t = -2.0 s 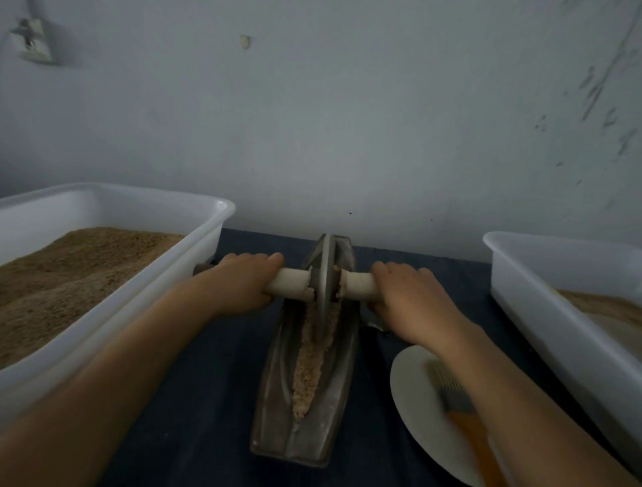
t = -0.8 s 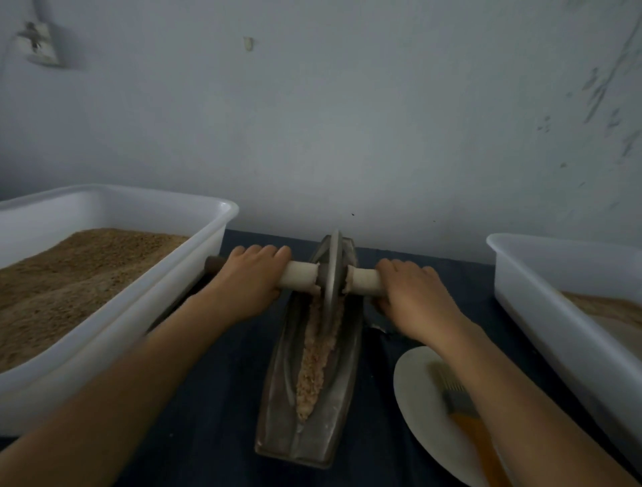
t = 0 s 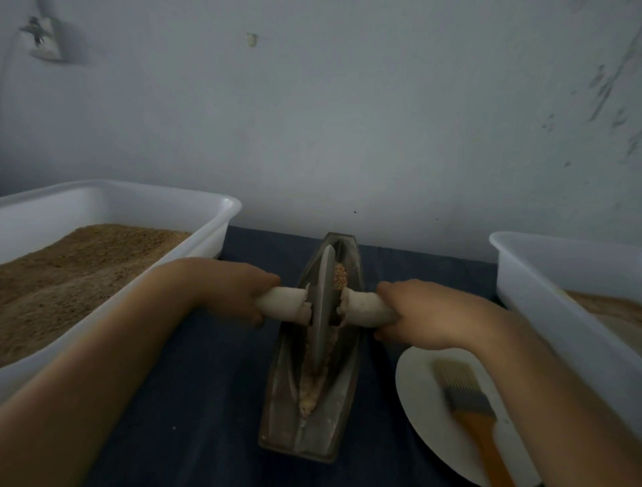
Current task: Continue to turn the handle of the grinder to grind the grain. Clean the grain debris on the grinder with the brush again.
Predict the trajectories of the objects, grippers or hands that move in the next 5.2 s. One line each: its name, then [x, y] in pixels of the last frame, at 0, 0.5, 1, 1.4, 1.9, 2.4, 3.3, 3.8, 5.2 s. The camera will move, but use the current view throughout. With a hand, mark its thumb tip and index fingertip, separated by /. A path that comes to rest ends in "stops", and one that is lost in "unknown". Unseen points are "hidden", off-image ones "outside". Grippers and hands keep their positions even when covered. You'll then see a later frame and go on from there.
metal grinding wheel with wrapped handles: [324, 306] [334, 274] [335, 274] [335, 274] [335, 272] [335, 272] [334, 282] [321, 311] [321, 306]
orange-handled brush: [476, 424] [476, 424] [506, 379] [538, 331] [332, 320] [338, 300] [456, 157] [351, 226] [469, 200]
left hand: [267, 325]/[286, 301] [291, 277]/[298, 252] [290, 279]/[298, 252] [289, 278]/[296, 251] [288, 279]/[299, 248] [288, 280]/[298, 248] [286, 290]/[298, 262] [257, 344]/[280, 289] [259, 337]/[281, 286]
right hand: [369, 331]/[375, 315] [366, 295]/[363, 229] unknown

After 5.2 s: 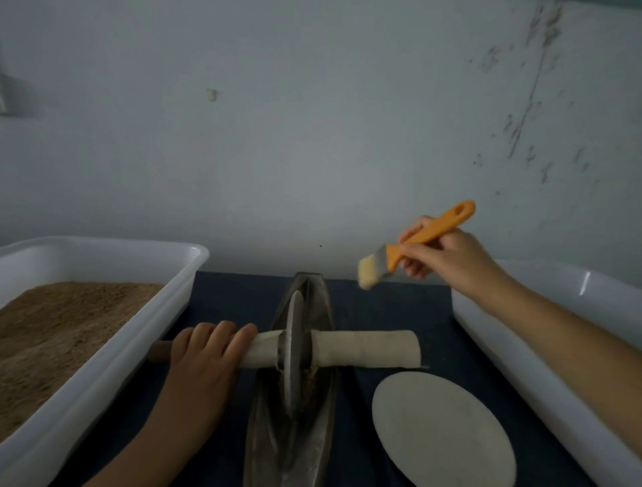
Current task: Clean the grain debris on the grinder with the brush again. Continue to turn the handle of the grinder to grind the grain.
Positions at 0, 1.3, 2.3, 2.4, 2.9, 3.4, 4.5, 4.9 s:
metal grinding wheel with wrapped handles: [295, 349] [300, 342] [302, 353] [300, 346] [310, 312] [305, 350] [301, 345] [308, 308]
orange-handled brush: [414, 244] [436, 444] stops
left hand: [234, 388]/[254, 334] [234, 383]/[248, 340] [229, 417]/[246, 364] [232, 402]/[247, 358] [245, 342]/[257, 316] [228, 405]/[247, 355] [237, 377]/[251, 342] [261, 313]/[266, 292]
right hand: [400, 242]/[397, 245] [355, 373]/[346, 329] [347, 356]/[343, 333] [346, 350]/[341, 326] [353, 320]/[351, 303] [352, 356]/[346, 333] [352, 351]/[348, 332] [351, 316]/[351, 301]

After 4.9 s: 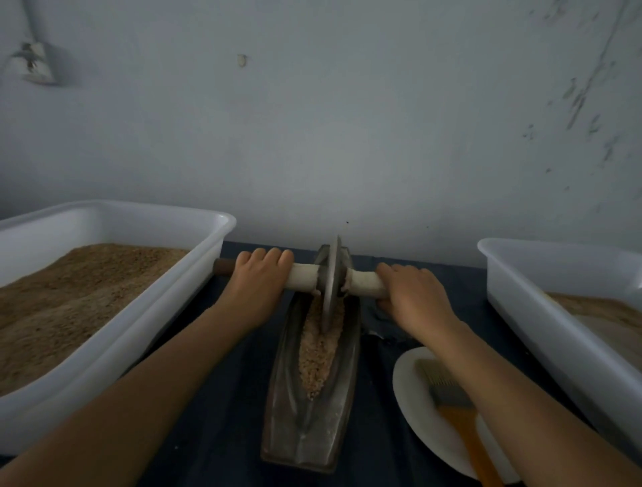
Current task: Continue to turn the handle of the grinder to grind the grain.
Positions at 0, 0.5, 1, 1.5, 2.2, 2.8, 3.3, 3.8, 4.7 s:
metal grinding wheel with wrapped handles: [332, 280] [324, 317] [330, 283] [327, 312] [335, 287] [326, 315] [335, 286] [328, 322] [327, 321]
left hand: [285, 281]/[291, 261] [275, 330]/[287, 306] [289, 289]/[296, 256] [279, 323]/[283, 305] [292, 291]/[297, 264] [278, 329]/[282, 311] [287, 292]/[295, 266] [276, 333]/[279, 313] [278, 331]/[280, 313]
right hand: [376, 290]/[378, 275] [376, 342]/[379, 323] [364, 294]/[365, 267] [363, 334]/[370, 318] [370, 303]/[367, 275] [363, 335]/[374, 325] [368, 303]/[367, 274] [365, 345]/[382, 332] [364, 342]/[372, 326]

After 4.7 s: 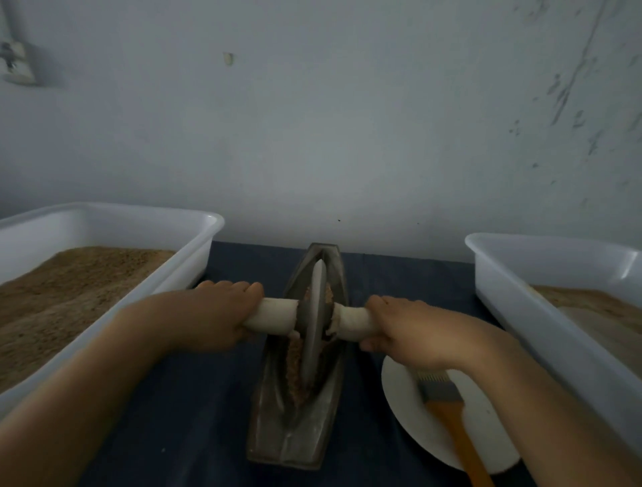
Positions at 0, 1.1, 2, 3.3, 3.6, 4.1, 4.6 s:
metal grinding wheel with wrapped handles: [315, 318] [314, 320] [316, 305] [312, 319] [319, 288] [313, 307] [319, 285]
left hand: [266, 330]/[268, 312] [263, 336]/[266, 315] [273, 315]/[278, 291] [263, 336]/[266, 317] [275, 296]/[278, 273] [269, 320]/[275, 298] [276, 292]/[282, 267]
right hand: [352, 338]/[361, 322] [353, 339]/[361, 319] [354, 319]/[355, 297] [350, 338]/[362, 322] [361, 299]/[354, 275] [353, 321]/[358, 304] [360, 298]/[356, 277]

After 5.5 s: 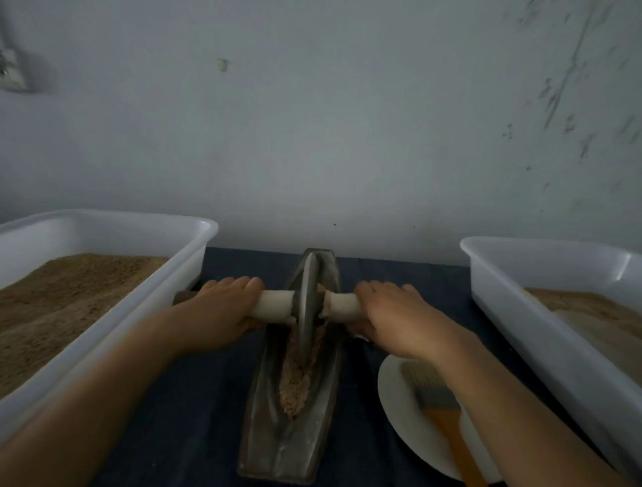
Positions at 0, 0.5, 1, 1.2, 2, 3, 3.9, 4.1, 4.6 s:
metal grinding wheel with wrapped handles: [308, 305] [310, 300] [309, 306] [315, 288] [306, 310] [309, 307] [302, 323] [311, 300] [308, 313]
left hand: [270, 318]/[269, 296] [277, 307]/[273, 281] [269, 315]/[268, 295] [273, 294]/[276, 269] [264, 327]/[267, 306] [269, 318]/[271, 294] [258, 345]/[262, 321] [272, 308]/[271, 287] [269, 325]/[271, 300]
right hand: [346, 317]/[352, 296] [346, 311]/[352, 291] [348, 316]/[350, 296] [350, 302]/[352, 281] [341, 323]/[350, 302] [350, 321]/[354, 302] [348, 332]/[350, 310] [352, 309]/[353, 288] [347, 327]/[352, 306]

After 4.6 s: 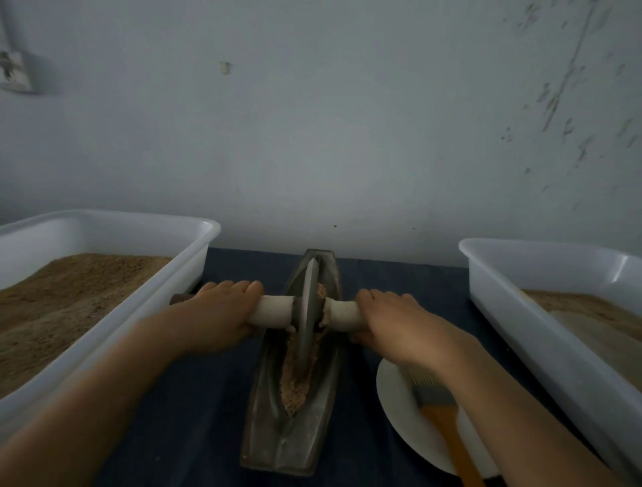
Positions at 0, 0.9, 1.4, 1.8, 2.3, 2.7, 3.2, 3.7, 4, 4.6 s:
metal grinding wheel with wrapped handles: [308, 312] [310, 299] [305, 318] [314, 287] [304, 328] [313, 291] [308, 313] [311, 302] [314, 288] [302, 322]
left hand: [270, 324]/[272, 300] [275, 306]/[275, 279] [261, 336]/[265, 316] [278, 293]/[277, 271] [255, 350]/[260, 324] [274, 298]/[273, 275] [264, 329]/[268, 304] [267, 312]/[269, 292] [277, 294]/[277, 271] [256, 341]/[259, 323]
right hand: [347, 326]/[351, 305] [350, 309]/[352, 293] [342, 341]/[352, 321] [353, 299]/[353, 281] [344, 352]/[357, 330] [351, 305]/[353, 287] [345, 333]/[352, 310] [345, 320]/[354, 304] [353, 299]/[353, 280] [343, 343]/[350, 318]

